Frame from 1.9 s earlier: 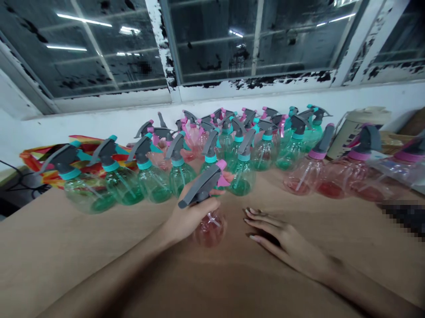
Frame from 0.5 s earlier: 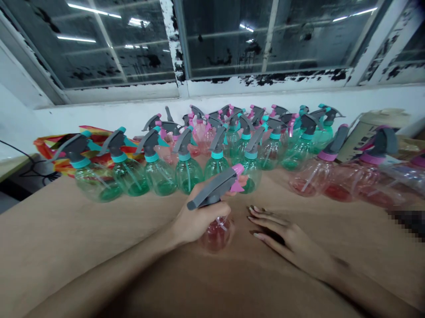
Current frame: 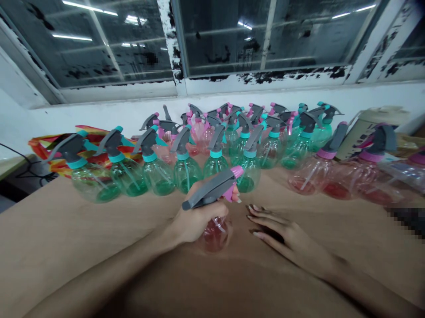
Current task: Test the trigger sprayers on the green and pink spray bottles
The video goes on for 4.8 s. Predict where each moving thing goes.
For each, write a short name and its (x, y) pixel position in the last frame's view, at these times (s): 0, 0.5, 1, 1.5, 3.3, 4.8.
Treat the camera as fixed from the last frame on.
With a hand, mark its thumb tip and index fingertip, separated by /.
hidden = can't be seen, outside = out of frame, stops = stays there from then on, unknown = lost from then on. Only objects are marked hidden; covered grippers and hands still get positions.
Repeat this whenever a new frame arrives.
pink spray bottle with grey trigger head: (214, 217) (215, 216) (214, 217) (215, 215) (214, 216) (281, 172)
left hand: (228, 212)/(239, 201) (228, 207)/(236, 187) (228, 207)/(232, 200) (229, 205)/(234, 179) (227, 204)/(229, 205) (250, 244)/(257, 218)
right hand: (260, 236)/(248, 218) (259, 235)/(248, 218) (260, 236)/(248, 217) (259, 235)/(248, 217) (260, 236)/(248, 216) (279, 180)/(290, 165)

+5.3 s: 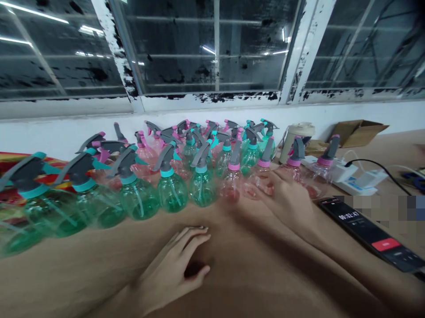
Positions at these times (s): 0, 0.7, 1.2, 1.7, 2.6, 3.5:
pink spray bottle with grey trigger head: (259, 177) (264, 189) (193, 255) (144, 258) (160, 248) (163, 246)
left hand: (202, 267)/(211, 239) (202, 259)/(209, 237) (205, 283)/(194, 209) (164, 224)/(173, 204) (173, 227)/(184, 209) (174, 227)/(183, 218)
right hand: (252, 184)/(258, 174) (260, 193)/(272, 181) (184, 281)/(207, 249) (184, 288)/(187, 232) (216, 277)/(209, 231) (221, 267)/(212, 227)

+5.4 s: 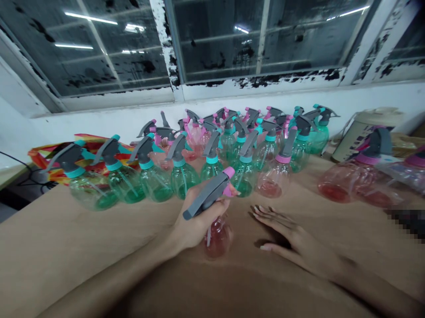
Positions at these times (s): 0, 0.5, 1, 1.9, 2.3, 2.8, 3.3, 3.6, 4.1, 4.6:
pink spray bottle with grey trigger head: (215, 221) (216, 221) (216, 223) (214, 224) (221, 232) (244, 234) (344, 209) (334, 192) (313, 174) (313, 168)
left hand: (227, 202)/(227, 202) (227, 204)/(230, 199) (227, 204)/(228, 204) (229, 199)/(234, 196) (245, 207)/(241, 191) (248, 226)/(246, 183) (238, 224)/(238, 205) stops

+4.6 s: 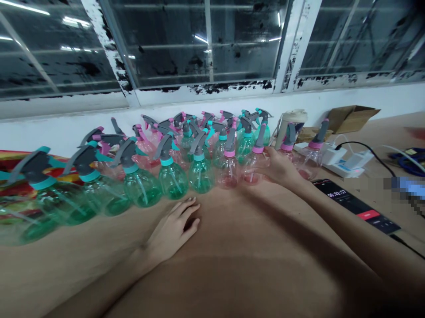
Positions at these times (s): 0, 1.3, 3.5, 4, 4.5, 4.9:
pink spray bottle with grey trigger head: (284, 156) (293, 174) hidden hidden (165, 223) (163, 222)
right hand: (252, 166)/(259, 150) (290, 178)/(300, 173) (202, 243)/(195, 219) stops

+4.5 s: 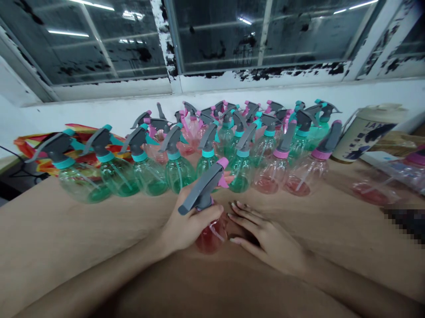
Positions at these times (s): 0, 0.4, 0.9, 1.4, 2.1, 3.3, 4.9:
pink spray bottle with grey trigger head: (208, 217) (208, 217) (207, 216) (208, 216) (209, 221) (212, 219) (344, 166)
left hand: (221, 206)/(218, 201) (224, 200)/(219, 192) (220, 200)/(220, 185) (224, 200)/(222, 177) (220, 202)/(225, 190) (234, 206)/(232, 181) (230, 234)/(238, 209)
right hand: (237, 241)/(229, 215) (236, 241)/(228, 215) (237, 241)/(228, 215) (237, 242)/(229, 216) (236, 242)/(229, 215) (206, 263)/(221, 204) (350, 175)/(359, 161)

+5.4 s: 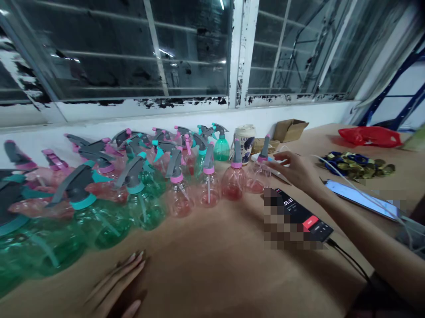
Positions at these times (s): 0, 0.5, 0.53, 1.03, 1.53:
pink spray bottle with grey trigger head: (259, 170) (271, 171) (273, 170) (129, 300) outside
right hand: (266, 162)/(271, 160) (268, 159)/(271, 159) (271, 161)/(274, 160) outside outside

